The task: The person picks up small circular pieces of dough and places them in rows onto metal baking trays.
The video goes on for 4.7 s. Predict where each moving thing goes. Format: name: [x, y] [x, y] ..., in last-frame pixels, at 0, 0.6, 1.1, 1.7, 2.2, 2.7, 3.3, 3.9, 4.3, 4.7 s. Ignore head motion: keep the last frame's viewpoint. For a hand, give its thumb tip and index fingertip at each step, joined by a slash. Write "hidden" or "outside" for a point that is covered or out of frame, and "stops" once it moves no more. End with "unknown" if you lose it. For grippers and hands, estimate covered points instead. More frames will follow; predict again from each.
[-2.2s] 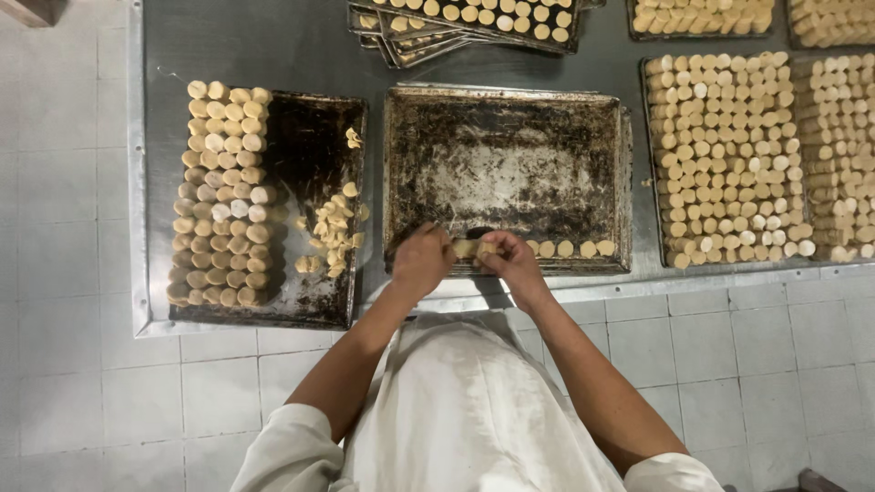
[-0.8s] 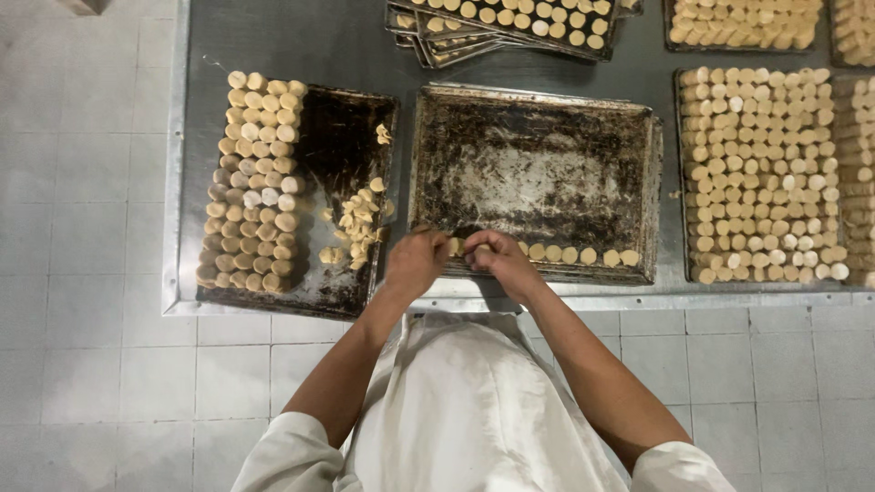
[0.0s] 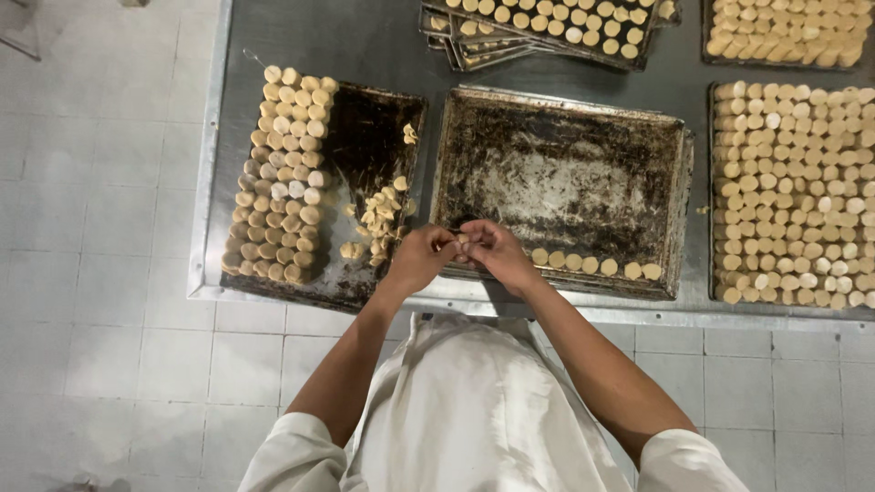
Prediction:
stack of round dough pieces: [461, 243] [470, 232] [481, 234] [486, 238] hidden hidden hidden hidden hidden hidden
stack of round dough pieces: [293, 273] [293, 273] [293, 273] [293, 273] [293, 273] [276, 304] [424, 266] [495, 243] [545, 230] [557, 234]
left hand: [454, 247]/[451, 244] [460, 232]/[458, 230] [464, 226]/[456, 229] [469, 237]/[455, 240] [301, 314]/[261, 307] [294, 311]/[273, 301] [415, 276]/[414, 249] [484, 245]/[484, 242] [492, 224]/[494, 225] [508, 222]/[515, 223]
right hand: [467, 245]/[464, 233] [477, 233]/[482, 234] [495, 237]/[500, 237] [510, 243]/[512, 240] [446, 274]/[446, 270] [428, 294]/[425, 290] [425, 266]/[414, 246] [502, 241]/[500, 236] [548, 230]/[544, 224] [555, 235]/[555, 224]

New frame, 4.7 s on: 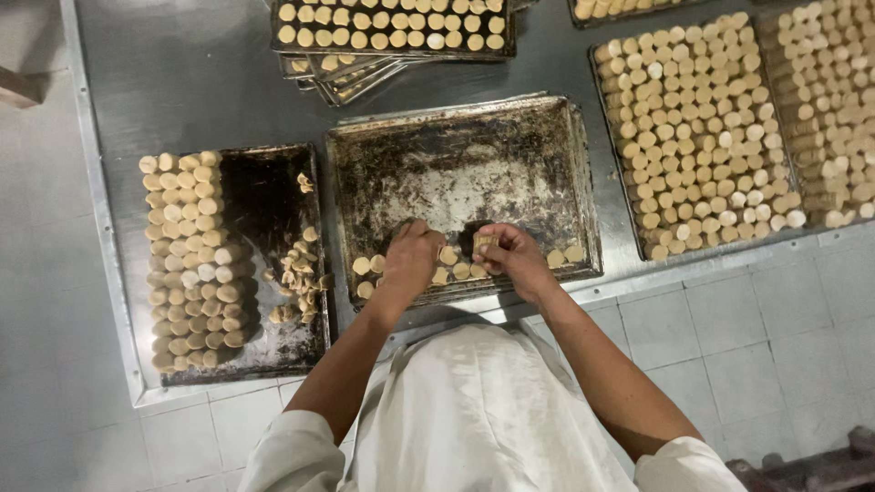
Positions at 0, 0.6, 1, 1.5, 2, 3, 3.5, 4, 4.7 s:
stack of round dough pieces: [484, 246] [489, 240] [483, 238] [490, 243] [503, 244] [519, 230] [525, 228] [516, 227] [540, 224]
left hand: [433, 245]/[442, 244] [454, 232]/[455, 236] [466, 239]/[467, 239] [479, 244]/[476, 245] [489, 238]/[487, 240] [478, 240]/[480, 227] [479, 240]/[482, 229] [509, 224]/[506, 223] [511, 219]/[513, 222]
right hand: [484, 247]/[482, 235] [497, 235]/[491, 229] [494, 240]/[491, 232] [493, 246]/[494, 238] [509, 244]/[507, 244] [516, 229]/[515, 215] [513, 233]/[509, 216] [519, 228]/[519, 232] [546, 225]/[544, 228]

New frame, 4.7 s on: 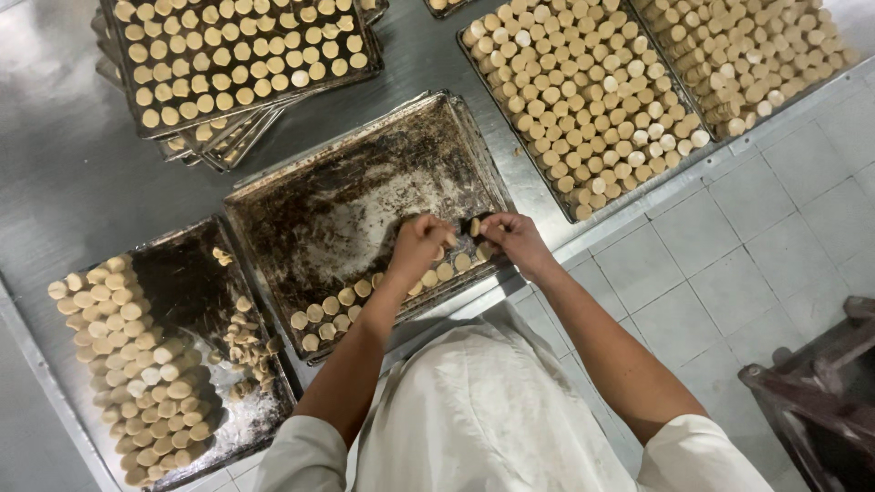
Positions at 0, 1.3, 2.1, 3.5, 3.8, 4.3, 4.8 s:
stack of round dough pieces: [476, 227] [484, 223] [516, 224] [472, 217] [463, 225] hidden hidden
left hand: [444, 232]/[447, 234] [478, 227]/[476, 225] [467, 221]/[467, 229] [467, 221]/[464, 224] [456, 231]/[454, 229] [422, 238]/[417, 242] [315, 284]/[318, 274]
right hand: [482, 228]/[481, 231] [486, 231]/[484, 216] [513, 221]/[516, 227] [478, 218]/[476, 223] [472, 228]/[471, 232] [465, 229]/[459, 228] [440, 254]/[437, 255]

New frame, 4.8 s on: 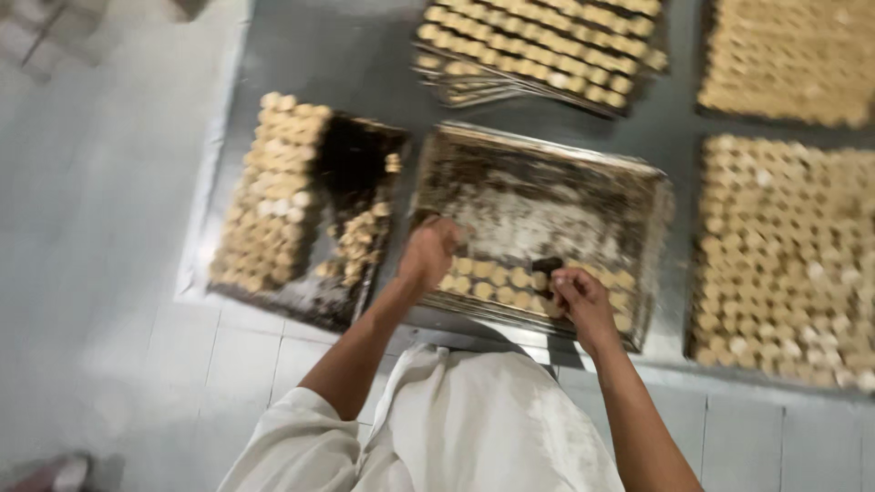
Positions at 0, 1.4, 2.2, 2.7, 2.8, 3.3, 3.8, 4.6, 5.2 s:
stack of round dough pieces: hidden [313, 280] [520, 258] [547, 257] [542, 251] [528, 252] [504, 249] [504, 245] [478, 242]
left hand: [448, 240]/[455, 233] [343, 293]/[325, 276] [508, 253]/[507, 253] [508, 246]/[504, 246] [515, 249]/[508, 248] [489, 246]/[488, 246] [496, 246]/[493, 249] [492, 244]/[492, 243] [464, 237]/[461, 237]
right hand: [560, 280]/[555, 280] [410, 294]/[408, 284] [517, 263]/[518, 247] [544, 262]/[550, 246] [533, 260]/[538, 244] [526, 258]/[528, 245] [506, 248]/[505, 251] [505, 247]/[502, 237] [483, 243]/[481, 235]

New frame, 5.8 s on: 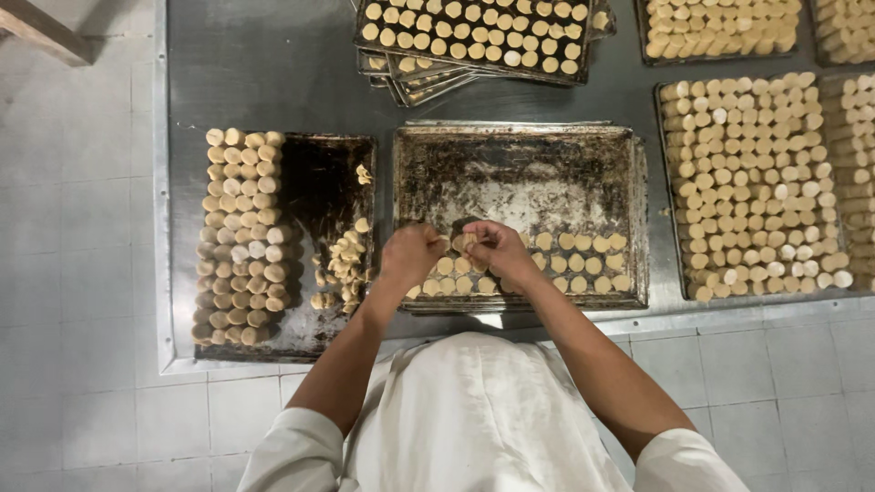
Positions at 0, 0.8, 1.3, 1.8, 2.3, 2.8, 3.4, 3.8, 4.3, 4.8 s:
stack of round dough pieces: [463, 242] [441, 246] [434, 241] [438, 236] [440, 233] hidden hidden hidden hidden hidden
flour-topped stack of round dough pieces: [273, 253] [273, 253] [273, 253] [273, 253] [273, 253] [273, 253] [273, 253] [273, 253] [127, 326] [186, 284]
left hand: [444, 242]/[437, 242] [408, 245]/[408, 246] [426, 240]/[423, 238] [431, 236]/[434, 240] [430, 235]/[428, 235] [401, 249]/[400, 252] [363, 323]/[359, 319] [299, 367]/[297, 362] [291, 372]/[286, 367] [285, 354]/[282, 347]
right hand: [469, 245]/[465, 230] [446, 249]/[438, 235] [438, 242]/[441, 233] [443, 232]/[445, 236] [449, 231]/[446, 232] [464, 239]/[467, 233] [332, 257]/[324, 240] [273, 279]/[243, 264] [277, 294]/[247, 283] [286, 263]/[288, 250]

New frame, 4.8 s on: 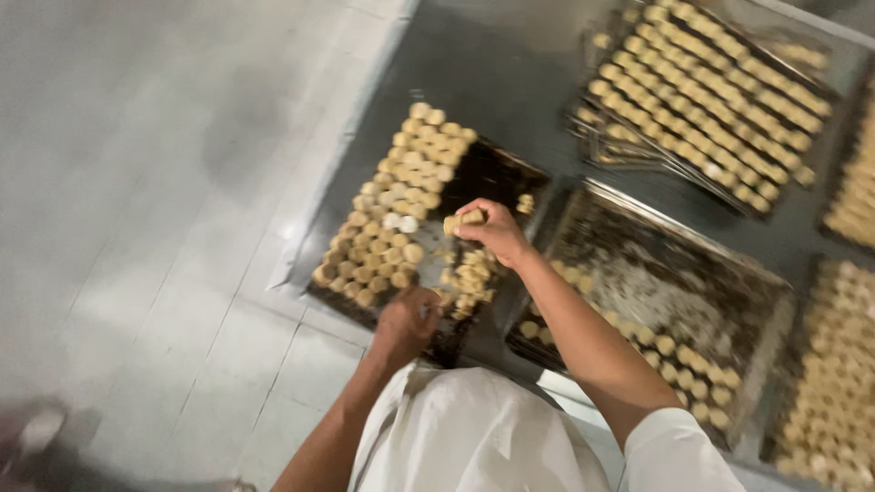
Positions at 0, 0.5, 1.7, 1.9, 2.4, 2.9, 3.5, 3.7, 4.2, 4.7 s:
flour-topped stack of round dough pieces: [463, 220] [571, 270] [624, 291] [631, 291] [653, 288] [667, 294] [690, 290] [685, 292] [699, 300] [723, 313]
left hand: [435, 310]/[436, 303] [577, 276]/[575, 271] [636, 279]/[628, 274] [666, 288]/[658, 284] [703, 280]/[716, 271] [682, 283]/[681, 284] [740, 294]/[720, 293] [719, 288]/[704, 288] [740, 294]/[722, 294] [750, 307]/[740, 304]
right hand: [456, 230]/[460, 218] [579, 275]/[578, 262] [659, 295]/[658, 284] [667, 293]/[664, 286] [704, 304]/[701, 290] [713, 311]/[708, 303] [736, 303]/[734, 291] [737, 303]/[732, 293] [749, 312]/[746, 297] [771, 318]/[768, 308]

